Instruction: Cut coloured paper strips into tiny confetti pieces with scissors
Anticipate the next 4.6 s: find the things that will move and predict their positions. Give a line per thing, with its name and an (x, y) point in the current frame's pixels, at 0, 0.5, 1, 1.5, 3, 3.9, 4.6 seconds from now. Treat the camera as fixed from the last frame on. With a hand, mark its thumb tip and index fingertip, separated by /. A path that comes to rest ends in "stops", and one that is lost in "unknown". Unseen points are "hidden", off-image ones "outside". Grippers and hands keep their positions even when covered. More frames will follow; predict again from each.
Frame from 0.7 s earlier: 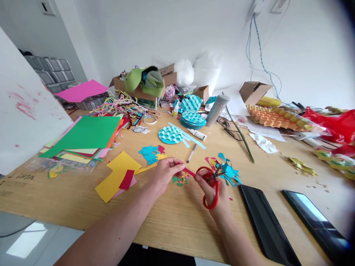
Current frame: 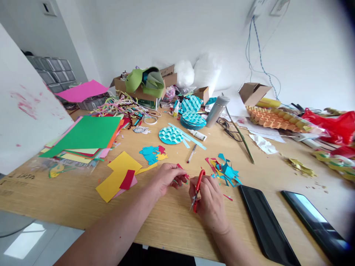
red-handled scissors: (197, 192) (209, 186) (210, 184) (196, 193) stops
narrow red paper strip: (183, 171) (187, 171) (190, 170) (184, 163) (184, 164) (185, 166) (186, 167)
left hand: (189, 171)/(187, 177) (194, 172)/(191, 176) (193, 173)/(191, 175) (187, 165)/(184, 168) (187, 166)/(185, 169) (189, 168)/(186, 171) (191, 170)/(187, 173)
right hand: (195, 187)/(191, 191) (193, 177)/(196, 180) (196, 174)/(196, 179) (190, 179)/(185, 197) (183, 181)/(189, 204) stops

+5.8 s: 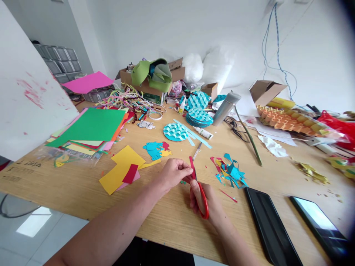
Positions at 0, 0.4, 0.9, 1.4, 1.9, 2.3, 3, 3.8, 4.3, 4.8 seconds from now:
red-handled scissors: (200, 192) (200, 192) (210, 188) (211, 180) (204, 163) (201, 166) (203, 165) (214, 172) (197, 171) (216, 176)
narrow red paper strip: (192, 166) (192, 166) (192, 167) (191, 164) (181, 158) (184, 168) (187, 162) (182, 154) (187, 159) (192, 165)
left hand: (196, 171)/(193, 173) (195, 170)/(192, 172) (196, 170)/(192, 172) (194, 166)/(191, 168) (183, 152)/(183, 153) (192, 164)/(191, 165) (193, 164)/(189, 164) (184, 155)/(183, 157) (186, 180)/(186, 181) (185, 180)/(186, 182)
right hand: (188, 180)/(191, 201) (187, 179)/(192, 201) (206, 172)/(202, 194) (197, 172)/(197, 176) (190, 162)/(191, 167) (189, 167)/(191, 171) (191, 160)/(192, 171) (200, 163)/(204, 168) (190, 167)/(189, 171) (208, 170)/(207, 173)

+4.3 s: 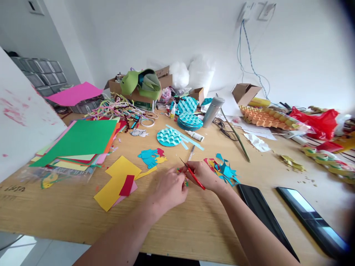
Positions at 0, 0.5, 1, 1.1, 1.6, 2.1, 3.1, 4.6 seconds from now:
red-handled scissors: (192, 174) (210, 177) (214, 192) (211, 197) (210, 192) (214, 192) (203, 181) (200, 188)
narrow red paper strip: (182, 165) (187, 169) (193, 174) (198, 173) (202, 169) (196, 165) (195, 159) (196, 166)
left hand: (183, 185)/(183, 185) (182, 185)/(183, 187) (195, 174)/(194, 178) (201, 173)/(199, 176) (204, 169)/(202, 172) (197, 164)/(197, 169) (196, 158)/(194, 163) (195, 165)/(194, 170)
right hand: (185, 172)/(185, 176) (203, 173)/(202, 175) (210, 173)/(199, 190) (205, 177)/(195, 198) (198, 176)/(198, 196) (210, 185)/(204, 197) (194, 168)/(192, 186) (190, 173)/(189, 192)

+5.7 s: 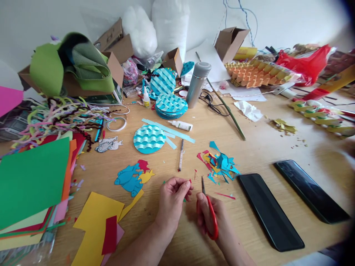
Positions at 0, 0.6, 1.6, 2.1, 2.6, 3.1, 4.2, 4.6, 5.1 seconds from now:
red-handled scissors: (207, 210) (191, 167) (195, 214) (200, 224) (201, 224) (200, 220) stops
narrow red paper strip: (190, 182) (170, 180) (173, 198) (174, 200) (176, 203) stops
left hand: (191, 181)/(190, 185) (174, 182)/(173, 179) (173, 199)/(174, 199) (176, 200)/(175, 199) (178, 204)/(178, 203) (179, 205)/(179, 205) stops
right hand: (195, 190)/(199, 212) (176, 162)/(184, 175) (183, 199)/(184, 223) (182, 214)/(191, 232) (181, 220)/(193, 234) (180, 218)/(193, 231) (179, 219)/(194, 231) stops

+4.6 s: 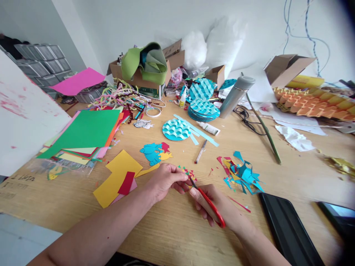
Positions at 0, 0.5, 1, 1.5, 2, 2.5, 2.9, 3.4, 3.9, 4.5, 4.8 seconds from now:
narrow red paper strip: (188, 176) (188, 176) (188, 175) (187, 175) (186, 175) (187, 174) (188, 173) (182, 184) stops
left hand: (191, 177)/(189, 181) (191, 177)/(189, 181) (191, 176)/(189, 179) (189, 176)/(188, 178) (188, 176)/(187, 178) (188, 173)/(187, 175) (189, 172)/(187, 173) (192, 176)/(189, 176) (191, 176)/(189, 178) stops
right hand: (186, 192)/(198, 209) (186, 191)/(200, 210) (187, 193)/(200, 209) (187, 192)/(201, 208) (187, 193)/(200, 208) (191, 185)/(198, 207) (190, 189)/(195, 209) (189, 187)/(196, 208) stops

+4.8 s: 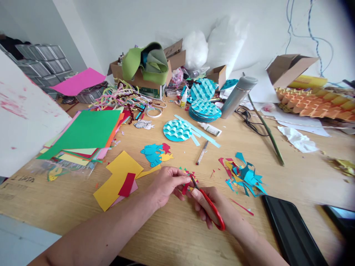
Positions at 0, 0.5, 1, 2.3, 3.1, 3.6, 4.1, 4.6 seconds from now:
narrow red paper strip: (185, 188) (185, 188) (185, 188) (189, 178) stops
left hand: (194, 179)/(193, 182) (194, 179)/(193, 182) (194, 179)/(193, 181) (191, 178)/(187, 179) (190, 178)/(186, 180) stops

